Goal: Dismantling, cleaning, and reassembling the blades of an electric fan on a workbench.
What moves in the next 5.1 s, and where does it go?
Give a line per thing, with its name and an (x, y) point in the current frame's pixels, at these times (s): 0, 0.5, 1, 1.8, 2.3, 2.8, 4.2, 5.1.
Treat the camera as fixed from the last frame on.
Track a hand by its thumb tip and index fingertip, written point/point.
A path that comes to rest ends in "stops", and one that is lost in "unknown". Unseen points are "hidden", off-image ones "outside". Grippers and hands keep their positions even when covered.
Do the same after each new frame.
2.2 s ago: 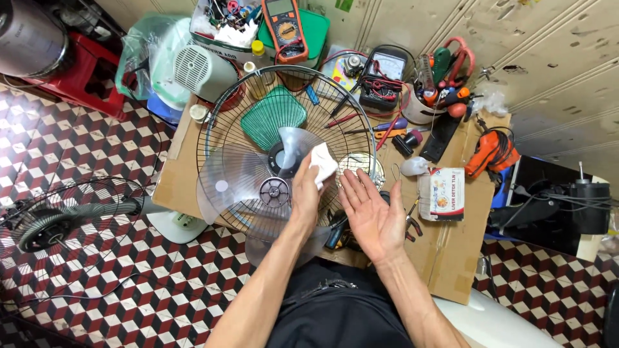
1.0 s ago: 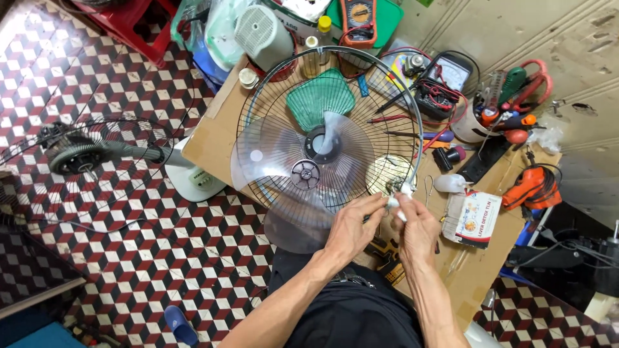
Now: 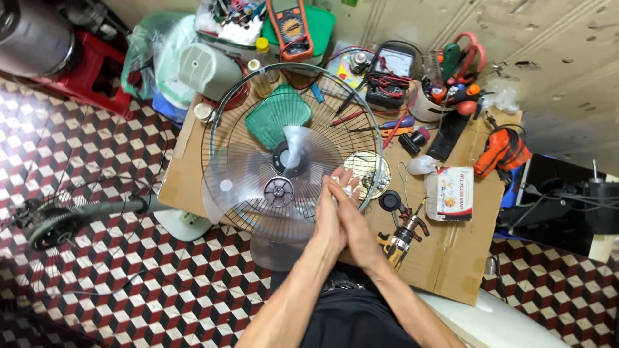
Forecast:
translucent three-blade fan propeller: (278, 191) (278, 191) (278, 191) (278, 191) (278, 190) (275, 176) (303, 158) (305, 169)
white tissue: (346, 188) (322, 174) (334, 167) (360, 192) (363, 208) (401, 189) (408, 190) (404, 166)
left hand: (324, 178)/(339, 168) (303, 167)/(320, 153) (314, 171)/(333, 158) (270, 215)/(262, 208) (274, 190)/(272, 200) (262, 180)/(275, 191) (289, 167)/(302, 170) (254, 163)/(295, 157)
right hand: (350, 201)/(333, 184) (334, 204)/(319, 186) (333, 181)/(332, 157) (360, 180)/(357, 172) (367, 209)/(363, 203) (405, 189)/(406, 184) (411, 194)/(407, 183) (408, 174)/(400, 166)

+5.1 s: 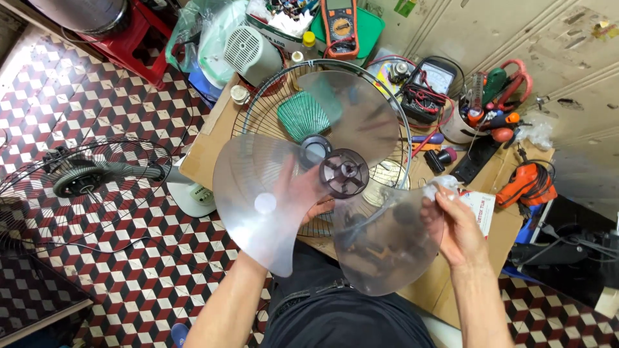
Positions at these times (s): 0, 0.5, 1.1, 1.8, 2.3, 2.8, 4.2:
translucent three-blade fan propeller: (343, 173) (351, 183) (346, 194) (341, 187) (348, 195) (346, 188) (358, 207)
white tissue: (440, 187) (438, 168) (422, 120) (407, 116) (382, 113) (383, 122) (435, 162)
left hand: (294, 159)/(334, 159) (296, 179)/(336, 175) (324, 198)/(329, 200) (336, 183)/(339, 163) (344, 190)/(346, 165) (347, 192)/(344, 159) (357, 186)/(373, 172)
right hand: (443, 196)/(436, 186) (449, 167)/(440, 161) (431, 113)/(419, 117) (418, 121)/(418, 102) (383, 139)/(381, 126) (390, 141)/(386, 136) (453, 156)/(441, 164)

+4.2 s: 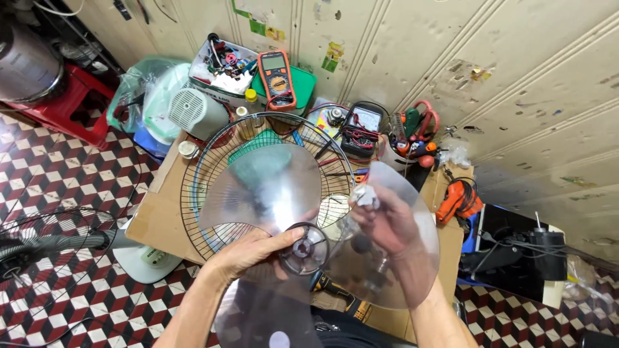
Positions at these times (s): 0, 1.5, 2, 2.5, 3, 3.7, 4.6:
translucent three-blade fan propeller: (304, 248) (299, 245) (297, 224) (279, 214) (273, 219) (274, 227) (276, 229)
white tissue: (365, 196) (342, 154) (338, 190) (339, 226) (310, 226) (315, 230) (316, 232)
left hand: (299, 229)/(314, 213) (297, 232)/(301, 209) (288, 214)/(291, 195) (258, 206)/(271, 193) (251, 213)/(264, 201) (257, 220)/(265, 205) (258, 222)/(270, 210)
right hand: (377, 189)/(369, 197) (346, 179)/(343, 163) (352, 199)/(349, 187) (349, 225)/(342, 220) (316, 220)/(306, 204) (314, 219)/(308, 202) (313, 219)/(310, 212)

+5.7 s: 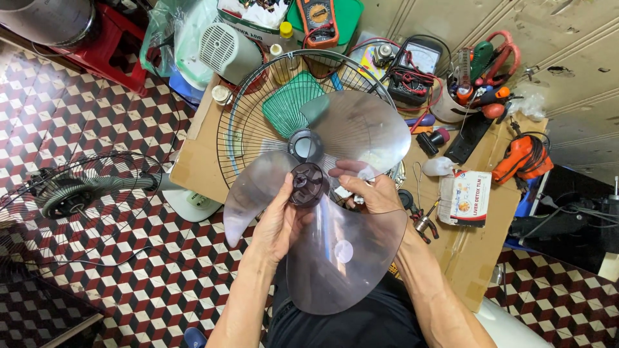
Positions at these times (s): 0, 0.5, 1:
translucent three-blade fan propeller: (306, 185) (293, 176) (273, 179)
white tissue: (350, 193) (367, 196) (340, 191)
left hand: (288, 177)/(308, 179) (275, 172)/(293, 170) (255, 176)/(272, 174)
right hand: (346, 179)/(341, 165) (361, 209)/(365, 190) (445, 172)/(418, 175)

